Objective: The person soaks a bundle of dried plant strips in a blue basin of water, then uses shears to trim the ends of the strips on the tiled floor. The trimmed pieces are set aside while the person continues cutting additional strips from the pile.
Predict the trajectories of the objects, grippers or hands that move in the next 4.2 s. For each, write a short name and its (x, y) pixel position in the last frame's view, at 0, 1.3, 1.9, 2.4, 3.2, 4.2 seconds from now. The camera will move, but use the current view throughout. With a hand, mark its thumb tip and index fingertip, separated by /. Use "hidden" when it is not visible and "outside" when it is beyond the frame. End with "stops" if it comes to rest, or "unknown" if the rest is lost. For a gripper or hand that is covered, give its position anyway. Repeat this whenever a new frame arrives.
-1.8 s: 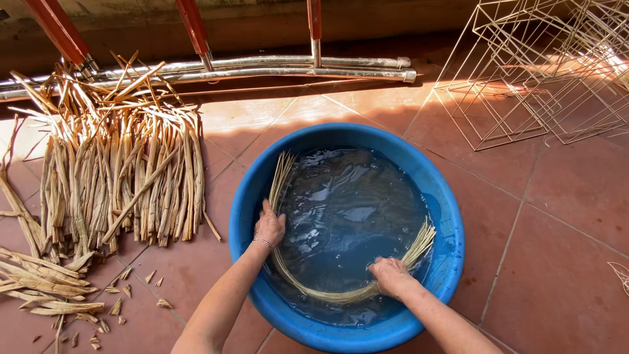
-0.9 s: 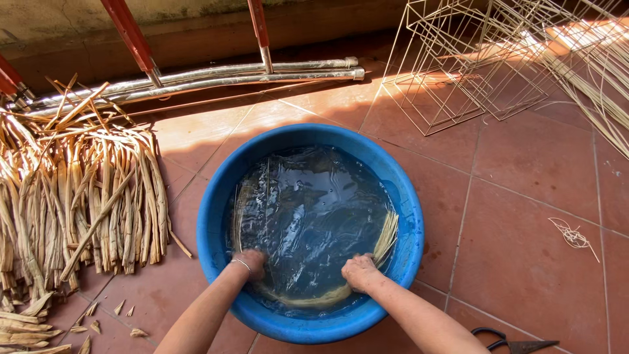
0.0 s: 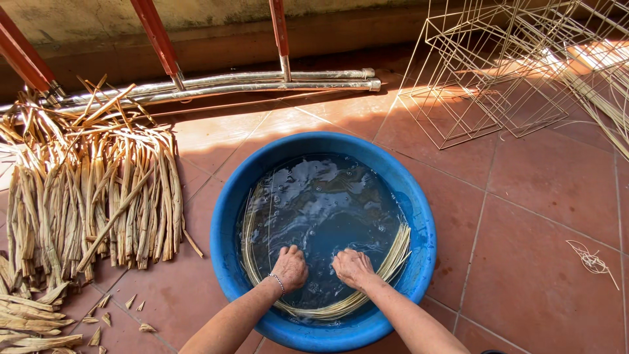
left hand: (309, 267)/(302, 266) (342, 224)/(329, 217) (342, 259)/(342, 233) (311, 208)/(319, 218) (301, 242)/(291, 232) (321, 264)/(313, 257)
right hand: (331, 258)/(338, 262) (318, 250)/(316, 238) (301, 225)/(315, 213) (308, 228)/(308, 223) (343, 237)/(334, 228) (522, 349)/outside

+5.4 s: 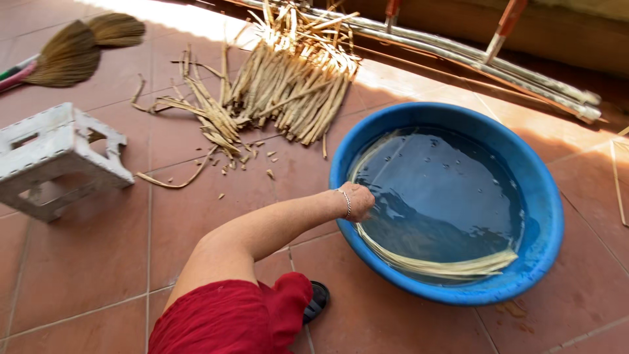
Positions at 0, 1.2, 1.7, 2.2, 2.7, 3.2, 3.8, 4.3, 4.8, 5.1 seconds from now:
black shears: hidden (355, 187) (311, 165) (278, 146) (282, 139) (293, 147) (297, 146) (269, 110) (257, 120) (257, 123)
bunch of dried plant stalks: (211, 116) (211, 116) (211, 116) (202, 102) (188, 130) (176, 149) stops
pair of long dried stalks: (225, 69) (225, 69) (225, 69) (225, 69) (225, 69) (225, 69) (216, 88) (209, 124) (244, 171) (246, 176)
left hand: (367, 220)/(362, 211) (205, 128)/(210, 123) (199, 106)/(208, 87) (207, 98)/(222, 88) (203, 130)/(204, 128) (204, 106)/(203, 96) (211, 100)/(219, 99) (235, 93)/(235, 89) (256, 106)/(257, 111) (256, 111)/(258, 114)
right hand: (550, 336)/(553, 329) (361, 197)/(365, 188) (313, 165)/(317, 160) (278, 148)/(283, 146) (280, 146)/(290, 145) (290, 153)/(301, 150) (293, 150)/(305, 148) (267, 113)/(272, 118) (258, 118)/(258, 122) (258, 120)/(259, 126)

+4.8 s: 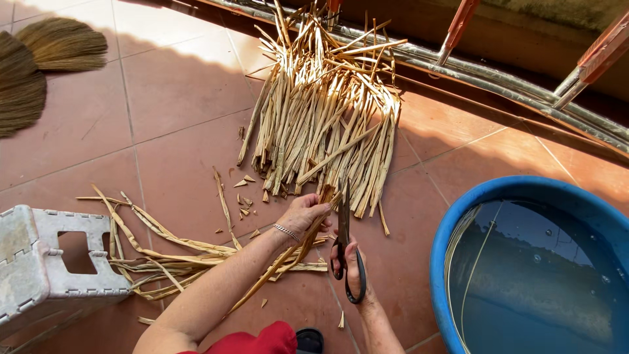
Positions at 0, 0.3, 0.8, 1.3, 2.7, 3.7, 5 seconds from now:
black shears: (345, 239) (343, 239) (337, 244) (335, 242) (348, 239) (389, 251) (389, 252)
pair of long dried stalks: (287, 254) (291, 260) (289, 262) (302, 260) (294, 260) (291, 288) (298, 314)
left hand: (328, 204)/(326, 207) (327, 211)/(326, 211) (321, 214)/(321, 214) (316, 215)/(319, 214) (304, 210)/(302, 210) (349, 253)/(345, 246) (267, 264)/(258, 238)
right hand: (354, 244)/(336, 230) (351, 243)/(335, 232) (338, 245)/(330, 244) (336, 245)/(333, 235) (348, 240)/(340, 244) (382, 263)/(396, 251) (328, 253)/(320, 259)

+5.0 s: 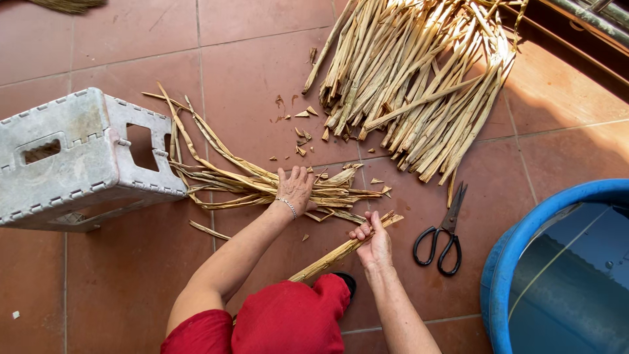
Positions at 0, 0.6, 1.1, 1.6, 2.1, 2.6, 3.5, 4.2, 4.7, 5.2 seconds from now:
bunch of dried plant stalks: (260, 187) (302, 196) (354, 217) (366, 229) (354, 238) (361, 260) (342, 246) (345, 237) (350, 241) (340, 228)
pair of long dried stalks: (329, 259) (335, 239) (350, 232) (353, 236) hidden hidden hidden hidden hidden hidden
left hand: (312, 207)/(308, 179) (350, 202)/(345, 189) (377, 197)/(375, 190) (380, 194)/(381, 189) (382, 199)/(381, 172) (316, 190)/(314, 179) (352, 205)/(349, 196) (357, 205)/(366, 202) (365, 220)/(366, 219) (360, 207)/(360, 202)
right hand: (378, 213)/(367, 217) (385, 194)/(385, 186) (406, 186)/(401, 184) (402, 193)/(405, 185) (389, 196)/(390, 188) (415, 203)/(404, 208) (367, 203)/(368, 200) (389, 202)/(366, 195) (387, 203)/(367, 183) (401, 206)/(404, 209)

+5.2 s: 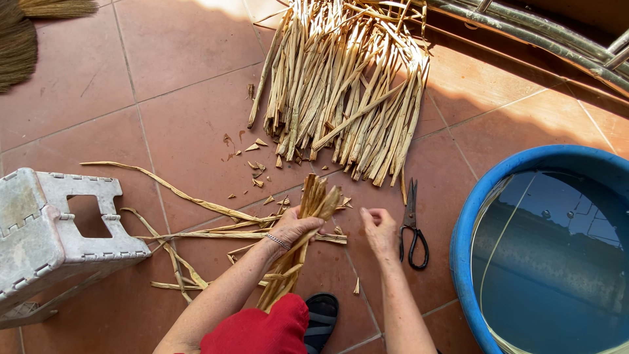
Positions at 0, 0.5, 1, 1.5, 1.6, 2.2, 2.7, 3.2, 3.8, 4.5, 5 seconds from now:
black shears: (410, 224) (408, 224) (415, 223) (339, 221) (338, 222) (335, 221) (402, 208) (411, 225) (357, 220) (335, 224) (396, 204)
bunch of dried plant stalks: (295, 246) (289, 240) (286, 237) (280, 235) (280, 236) (284, 237) (250, 238) (254, 250) (290, 240) (288, 239) (216, 235)
left hand: (322, 221)/(322, 216) (318, 211)/(312, 211) (313, 204)/(307, 205) (307, 196)/(307, 189) (308, 197)/(307, 190) (308, 198)/(306, 195) (285, 211)/(283, 198) (308, 228)/(309, 221) (319, 198)/(317, 193) (315, 199)/(314, 196) (219, 198)/(214, 185)
right hand: (363, 211)/(367, 213) (397, 245)/(412, 235) (406, 224)/(417, 226) (348, 220)/(337, 208) (345, 220)/(336, 208) (338, 221)/(330, 215) (389, 211)/(401, 206) (398, 236)/(422, 225) (362, 220)/(357, 212) (335, 225)/(329, 220) (400, 204)/(386, 206)

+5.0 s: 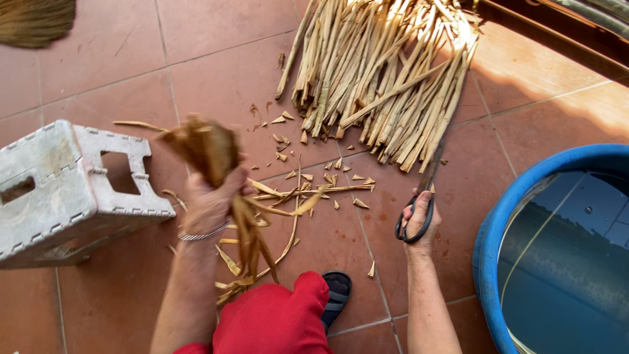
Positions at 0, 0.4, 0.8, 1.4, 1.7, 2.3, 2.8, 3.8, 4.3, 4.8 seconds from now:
black shears: (423, 194) (408, 187) (421, 193) (352, 198) (340, 206) (342, 203) (400, 197) (353, 204) (348, 204) (397, 186)
bunch of dried plant stalks: (236, 206) (148, 264) (197, 231) (270, 213) (279, 214) (287, 218) (275, 218) (296, 215) (298, 215) (230, 212)
left hand: (241, 169)/(237, 156) (210, 214)/(197, 198) (241, 207)/(248, 195) (300, 177)/(300, 176) (306, 180)/(307, 182) (311, 188)/(312, 189) (330, 193)/(325, 184) (324, 178)/(323, 175) (322, 182)/(321, 179) (232, 159)/(227, 149)
right hand: (426, 194)/(411, 194) (397, 187)/(399, 189) (408, 191)/(411, 196) (358, 203)/(348, 191) (346, 208)/(333, 193) (342, 206)/(333, 205) (400, 196)/(388, 196) (363, 203)/(346, 197) (351, 206)/(339, 203) (391, 188)/(384, 190)

